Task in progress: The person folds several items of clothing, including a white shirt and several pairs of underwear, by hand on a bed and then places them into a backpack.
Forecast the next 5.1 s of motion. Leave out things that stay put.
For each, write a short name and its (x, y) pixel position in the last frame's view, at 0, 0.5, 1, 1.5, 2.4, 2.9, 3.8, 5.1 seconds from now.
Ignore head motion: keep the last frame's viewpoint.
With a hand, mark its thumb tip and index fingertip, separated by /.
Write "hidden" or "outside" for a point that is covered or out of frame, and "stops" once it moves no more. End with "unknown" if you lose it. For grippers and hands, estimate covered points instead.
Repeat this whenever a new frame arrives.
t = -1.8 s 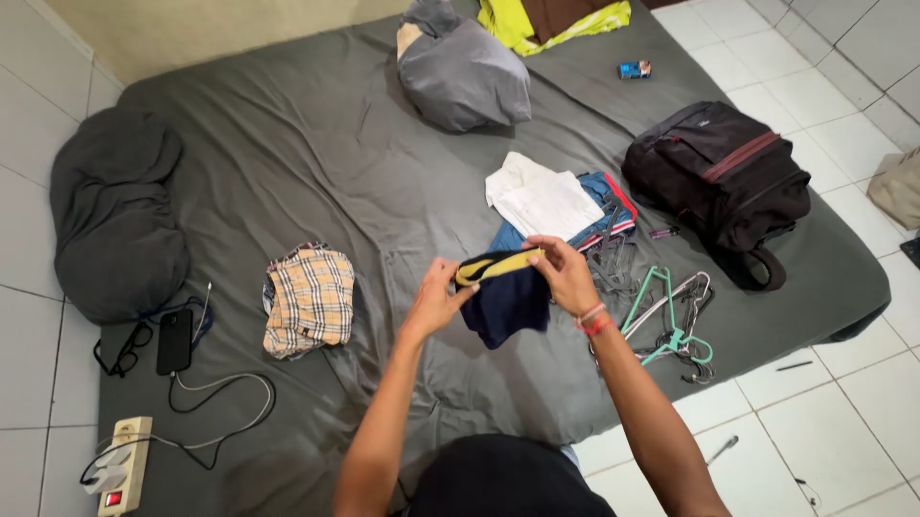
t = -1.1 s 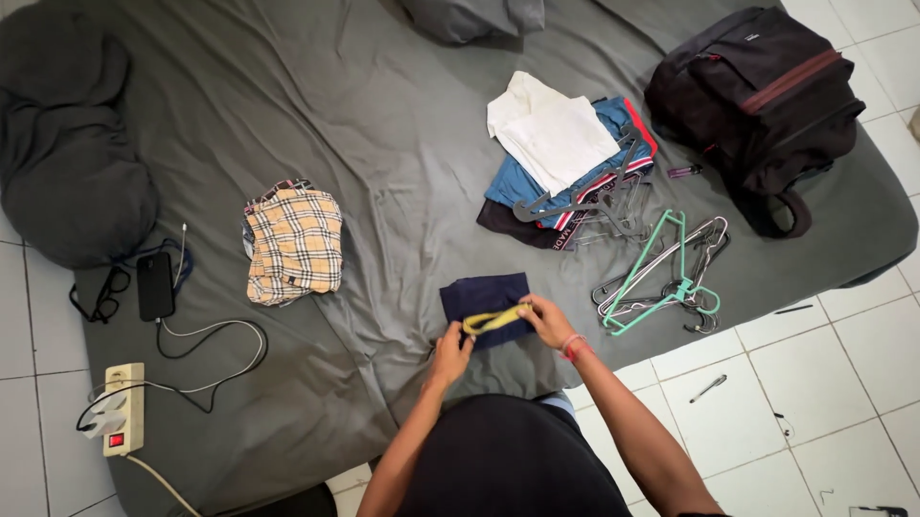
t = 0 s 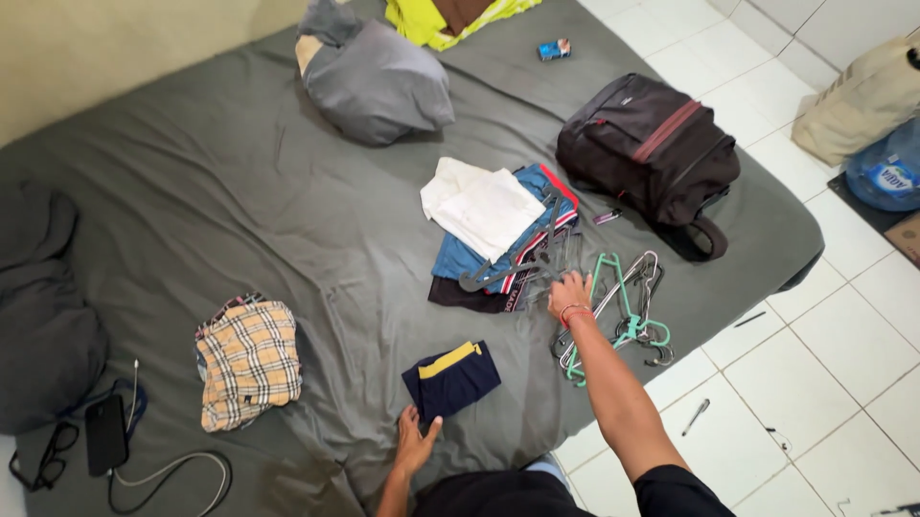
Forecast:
white garment: (480, 207) (480, 207) (480, 305) (492, 318) (508, 323) (505, 327) (415, 367) (400, 299)
black plastic hanger: (526, 258) (532, 226) (482, 261) (487, 274) (508, 278) (519, 283) (616, 292) (616, 292)
left hand: (445, 404)/(411, 392) (425, 392)/(408, 386) (444, 290)/(414, 265) (469, 301)/(452, 295) (485, 306)/(461, 305) (483, 311)/(479, 308) (367, 351)/(367, 329) (323, 320)/(339, 303)
right hand: (548, 294)/(553, 293) (542, 227)/(513, 231) (525, 202)/(501, 192) (537, 213)/(517, 204) (559, 224)/(538, 215) (550, 237)/(532, 229) (696, 307)/(694, 293) (421, 248)/(417, 240)

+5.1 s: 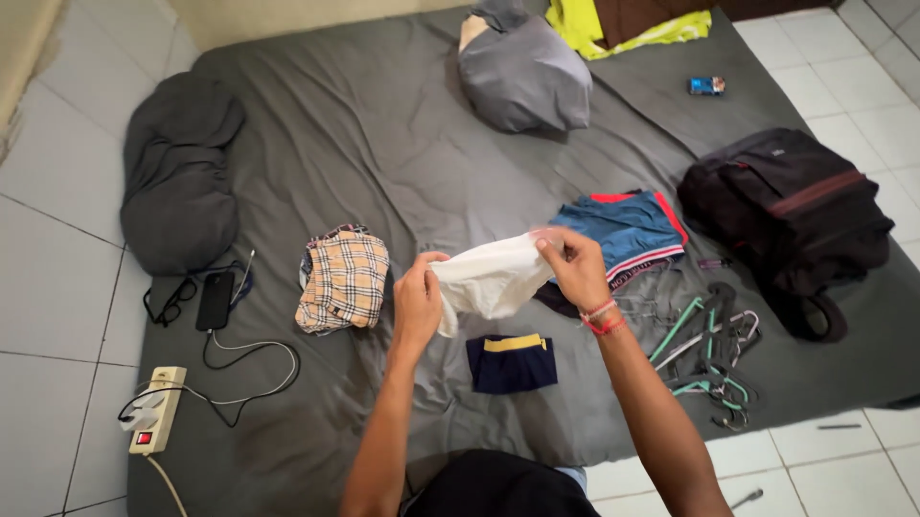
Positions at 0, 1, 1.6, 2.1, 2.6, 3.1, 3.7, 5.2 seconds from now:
white garment: (492, 279) (487, 308) (484, 320) (506, 308) (497, 323) (515, 324) (515, 323) (495, 333)
left hand: (428, 272)/(446, 262) (412, 307)/(418, 309) (401, 279)/(387, 263) (461, 312)/(466, 285) (464, 320)/(454, 291) (473, 311)/(463, 316) (440, 305)/(464, 306) (485, 365)/(480, 332)
right hand: (533, 238)/(532, 230) (543, 270)/(538, 271) (553, 225)/(547, 220) (539, 278)/(552, 257) (525, 334)/(527, 283) (551, 293)/(557, 282) (574, 260)/(563, 255) (537, 296)/(509, 295)

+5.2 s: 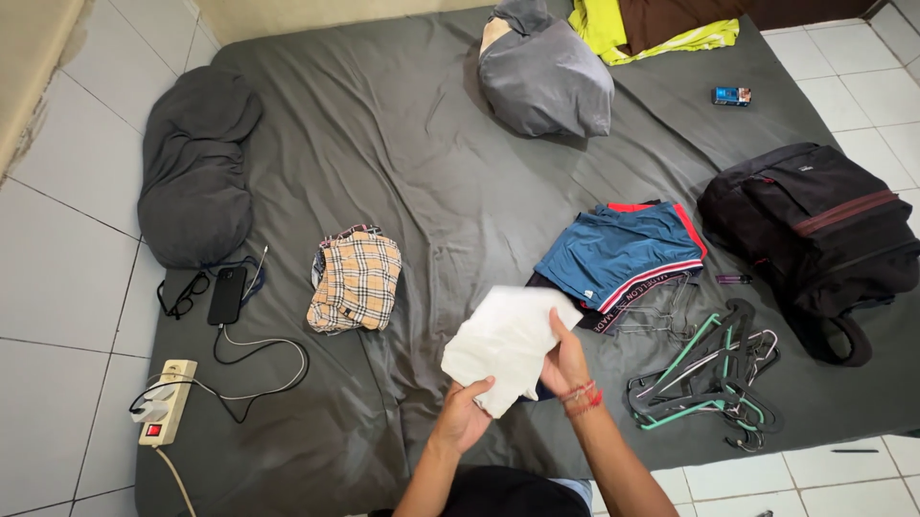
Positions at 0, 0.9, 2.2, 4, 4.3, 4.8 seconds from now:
white garment: (506, 345) (497, 333) (473, 266) (425, 228) stops
blue underwear with striped waistband: (621, 254) (621, 254) (621, 254) (626, 247) (633, 250) (669, 320)
thin wire hanger: hidden (641, 306) hidden (666, 293) (664, 248) (673, 292)
left hand: (495, 378)/(491, 343) (485, 359)/(488, 326) (487, 389)/(439, 372) (433, 377)/(419, 378) (496, 317)/(493, 306) (541, 254)/(552, 254)
right hand: (550, 309)/(521, 306) (520, 326)/(530, 329) (484, 263)/(500, 253) (657, 280)/(662, 284) (671, 229)/(670, 226) (729, 262)/(711, 262)

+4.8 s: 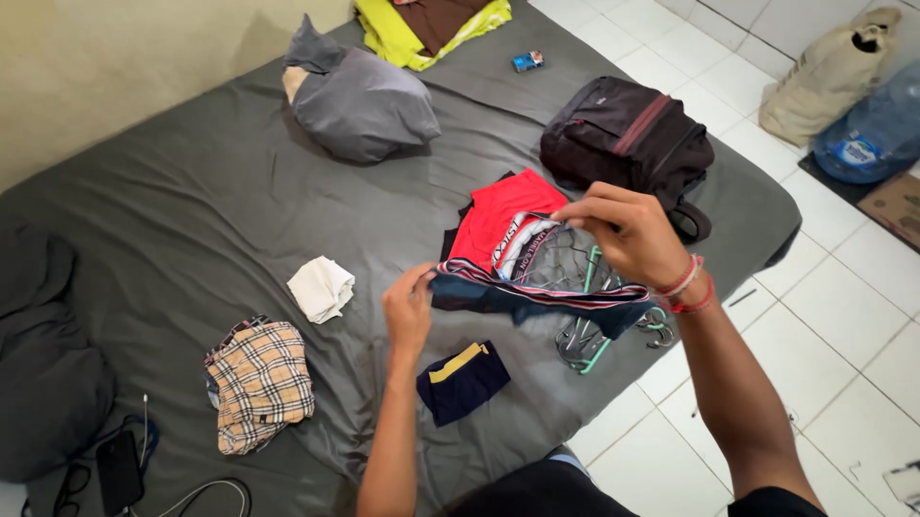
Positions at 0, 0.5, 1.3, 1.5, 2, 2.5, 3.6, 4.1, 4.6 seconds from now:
blue underwear with striped waistband: (535, 297) (459, 361) (433, 407) (434, 392) (390, 416) (352, 415) (440, 395) (444, 402) (426, 368)
thin wire hanger: (543, 258) (623, 179) (606, 330) hidden hidden hidden hidden hidden hidden
left hand: (428, 271)/(438, 267) (431, 357)/(440, 354) (395, 386)/(402, 386) (396, 369)/(407, 373) (311, 409)/(334, 401) (250, 457)/(266, 442) (432, 377)/(431, 368) (431, 436)/(445, 380) (396, 401)/(409, 361)
right hand: (570, 216)/(556, 222) (701, 250)/(688, 242) (677, 312)/(693, 315) (599, 308)/(598, 305) (418, 379)/(406, 379) (424, 356)/(419, 342) (465, 412)/(463, 414) (451, 367)/(450, 361) (444, 354)/(438, 337)

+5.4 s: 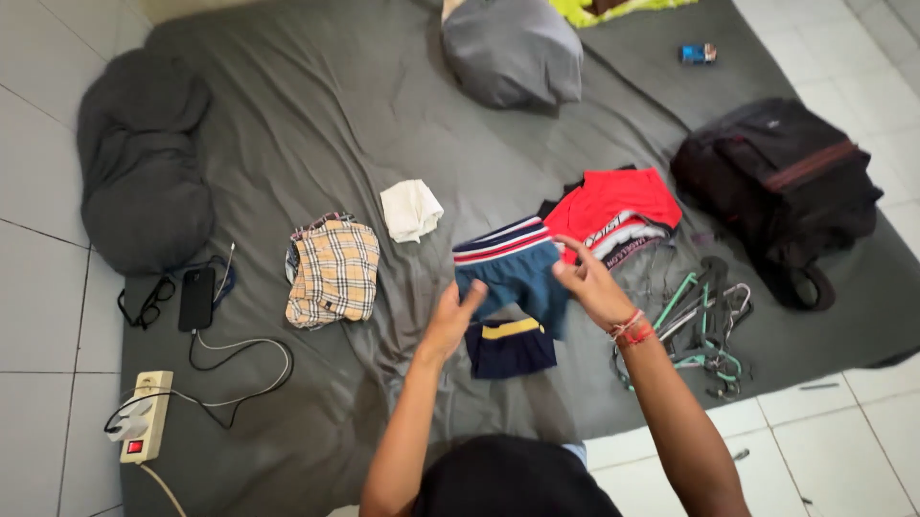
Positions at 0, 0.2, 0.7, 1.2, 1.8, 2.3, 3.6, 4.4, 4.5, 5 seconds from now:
blue underwear with striped waistband: (510, 273) (516, 334) (508, 312) (512, 335) (510, 349) (517, 347) (537, 357) stops
red underwear with white waistband: (615, 210) (615, 210) (615, 210) (615, 210) (615, 210) (615, 210) (615, 210) (565, 269) (568, 289) (579, 317)
thin wire hanger: (628, 283) (628, 283) (628, 283) (628, 283) (628, 283) (628, 283) (645, 272) (620, 261) (613, 279) (607, 301)
blue clothespin: (585, 279) (585, 279) (585, 279) (585, 279) (585, 279) (585, 279) (585, 279) (585, 279) (585, 279) (510, 272)
left hand: (481, 276)/(487, 270) (488, 321)/(464, 295) (470, 311)/(480, 294) (476, 326)/(483, 320) (487, 385)/(489, 361) (511, 407)/(503, 364) (479, 403)/(483, 394) (514, 255)/(473, 213) (511, 242)/(479, 203) (481, 274)/(489, 263)
right hand: (560, 266)/(562, 238) (552, 299)/(555, 260) (544, 304)/(541, 286) (546, 320)/(545, 311) (547, 373)/(540, 357) (521, 382)/(516, 348) (627, 299)/(620, 294) (636, 230)/(619, 230) (629, 248)/(609, 249) (626, 282)/(603, 282)

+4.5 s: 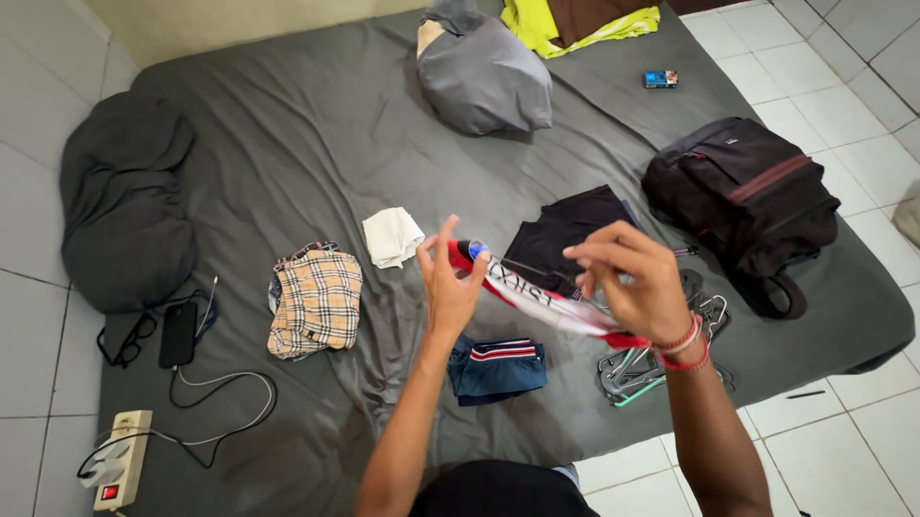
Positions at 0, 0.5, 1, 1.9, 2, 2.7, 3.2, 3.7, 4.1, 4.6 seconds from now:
red underwear with white waistband: (543, 299) (556, 326) (507, 341) (482, 345) (495, 357) (488, 384) (513, 422) (521, 436) (521, 441) (534, 444)
thin wire hanger: (553, 281) (553, 304) (611, 241) (542, 310) (519, 309) (483, 332) (515, 352) (558, 375) (568, 391) (606, 380)
blue clothespin: (477, 251) (487, 285) (599, 181) (566, 308) (551, 309) (504, 308) (527, 327) (544, 346) (566, 345) (606, 348)
left hand: (484, 256)/(452, 219) (458, 288)/(465, 277) (470, 311)/(473, 303) (477, 290)/(487, 272) (485, 303)/(496, 281) (452, 311)/(466, 320) (510, 344)/(519, 350) (536, 370)/(538, 378) (549, 376)/(554, 366) (571, 379)/(585, 372)
right hand: (590, 255)/(571, 257) (592, 288)/(569, 289) (711, 282)/(702, 265) (635, 296)/(623, 286) (618, 296)/(607, 284) (527, 328)/(512, 289) (514, 338)/(507, 304) (546, 340)/(522, 317) (558, 360)/(563, 317) (623, 395)/(609, 330)

